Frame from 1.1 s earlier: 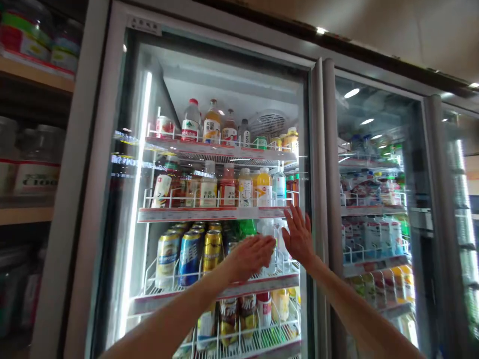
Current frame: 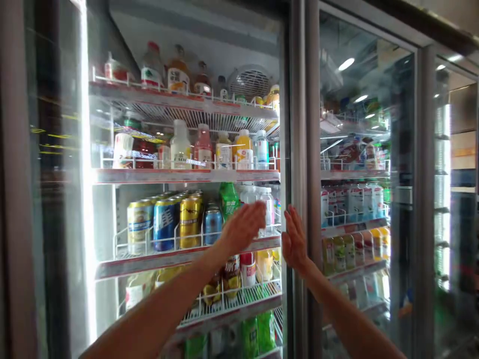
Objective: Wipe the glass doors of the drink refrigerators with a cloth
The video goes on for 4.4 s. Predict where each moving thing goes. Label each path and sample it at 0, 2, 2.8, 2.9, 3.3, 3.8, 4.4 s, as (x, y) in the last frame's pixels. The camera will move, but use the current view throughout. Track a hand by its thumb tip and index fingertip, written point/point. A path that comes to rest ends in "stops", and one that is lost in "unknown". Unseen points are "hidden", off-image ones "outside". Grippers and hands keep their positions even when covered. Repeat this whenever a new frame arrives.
small whitish cloth: hidden (323, 141) (377, 118) (347, 120) (403, 125) (400, 127) (366, 139)
right hand: (285, 232)/(288, 213) (329, 148)/(329, 132) (363, 130)/(366, 117) (346, 134)/(345, 121) (391, 132)/(394, 121) (388, 138)/(390, 127) (368, 154)/(369, 140)

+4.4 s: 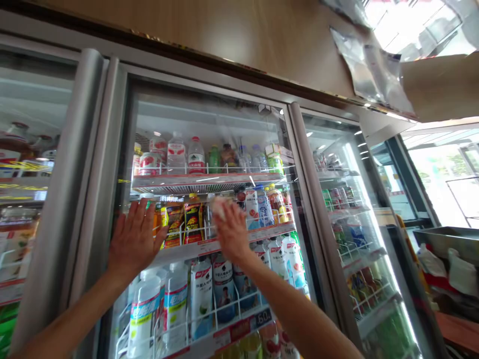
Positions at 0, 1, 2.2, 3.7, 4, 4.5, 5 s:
small whitish cloth: (220, 207) (159, 251) (252, 247) (208, 296) (250, 252) (276, 264) (256, 260)
left hand: (166, 227)/(155, 202) (120, 285)/(109, 254) (163, 280)/(151, 256) unknown
right hand: (227, 226)/(222, 209) (164, 274)/(157, 255) (253, 266)/(251, 251) (220, 314)/(211, 300) (252, 270)/(258, 252) (267, 283)/(268, 265) (247, 282)/(246, 265)

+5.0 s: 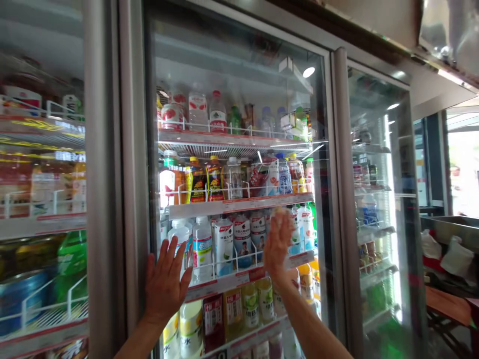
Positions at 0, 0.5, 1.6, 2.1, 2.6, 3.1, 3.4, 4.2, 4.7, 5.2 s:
small whitish cloth: (281, 219) (291, 197) (258, 150) (275, 133) (259, 132) (280, 134) (197, 164) (238, 156) (255, 169) (245, 168)
left hand: (188, 264)/(185, 244) (179, 266)/(176, 244) (193, 208)/(181, 185) (185, 168)/(173, 144) (185, 168)/(172, 144) (184, 168)/(173, 145) (174, 165)/(168, 141) (191, 166)/(179, 145) stops
right hand: (271, 237)/(273, 222) (275, 214)/(281, 198) (263, 169)/(260, 150) (273, 151)/(273, 134) (258, 149)/(257, 130) (272, 148)/(276, 129) (214, 178)/(199, 160) (245, 173)/(241, 156) (267, 183)/(260, 169) (252, 187)/(246, 170)

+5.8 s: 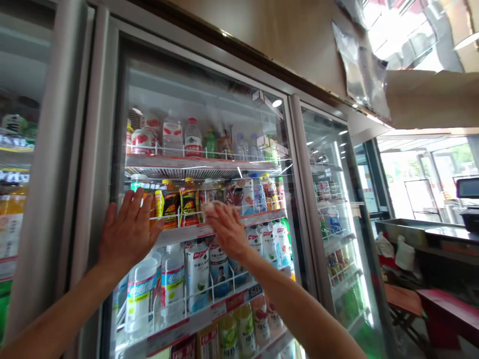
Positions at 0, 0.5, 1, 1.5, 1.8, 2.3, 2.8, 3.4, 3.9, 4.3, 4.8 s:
small whitish cloth: (210, 211) (232, 209) (259, 204) (242, 222) (280, 207) (208, 235) (214, 222) (192, 252) (263, 224) (269, 225) (268, 229)
left hand: (163, 218)/(153, 192) (178, 232)/(171, 206) (179, 233)/(172, 208) (178, 235)/(169, 209) (175, 237)/(171, 213) (173, 240)/(167, 215) (164, 251)/(157, 225) (138, 278)/(126, 250) (150, 274)/(139, 247) (166, 267)/(154, 242) (171, 278)/(167, 254)
right hand: (222, 225)/(214, 209) (236, 228)/(229, 214) (259, 219)/(256, 205) (240, 240)/(236, 224) (278, 221)/(277, 208) (221, 251)/(212, 237) (211, 244)/(207, 226) (205, 266)/(193, 252) (250, 241)/(250, 225) (265, 242)/(263, 228) (265, 247)/(263, 233)

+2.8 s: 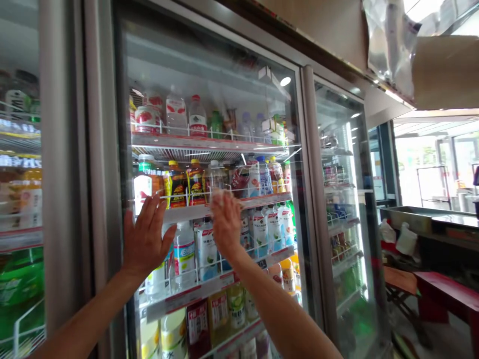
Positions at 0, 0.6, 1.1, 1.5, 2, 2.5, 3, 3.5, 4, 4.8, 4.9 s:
small whitish cloth: (220, 201) (199, 228) (269, 204) (274, 206) (273, 210) (232, 231) (239, 231) (259, 213) (268, 222) (250, 185) (277, 180)
left hand: (173, 225)/(165, 201) (151, 247)/(138, 222) (162, 245)/(150, 220) (176, 240)/(164, 217) (182, 250)/(177, 228) (182, 252)/(178, 231) (174, 257)/(169, 235) (172, 257)/(164, 236) (171, 260)/(164, 238) (175, 203)/(165, 177) (179, 197)/(169, 172)
right hand: (217, 221)/(213, 204) (212, 241)/(201, 228) (255, 221)/(255, 205) (269, 222)/(268, 209) (269, 227)/(267, 213) (243, 246)/(237, 232) (242, 249)/(237, 234) (256, 229)/(253, 216) (266, 239)/(264, 225) (254, 199)/(251, 186) (272, 194)/(272, 182)

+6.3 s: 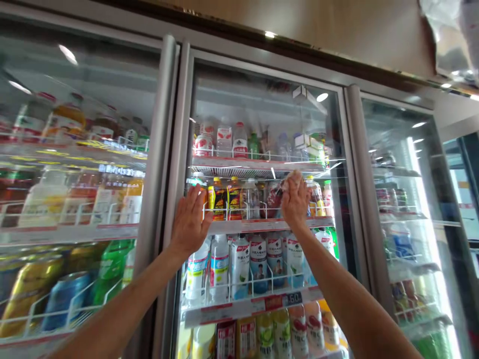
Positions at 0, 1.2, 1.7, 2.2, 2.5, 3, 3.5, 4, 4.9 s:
small whitish cloth: (293, 179) (339, 181) (328, 163) (265, 148) (217, 178) (240, 205) (269, 225) (303, 239) (288, 242)
left hand: (209, 212)/(204, 189) (219, 206)/(210, 185) (215, 195)/(207, 175) (206, 194)/(200, 169) (193, 194)/(183, 167) (198, 255)/(196, 227) (226, 286)/(229, 261) (256, 272)/(259, 251) (250, 278)/(255, 258)
right hand: (273, 197)/(273, 180) (318, 190)/(322, 177) (310, 170)/(313, 158) (261, 168)/(259, 153) (222, 194)/(211, 180) (237, 242)/(226, 226) (272, 258)/(265, 241) (307, 262)/(304, 246) (300, 259)/(295, 243)

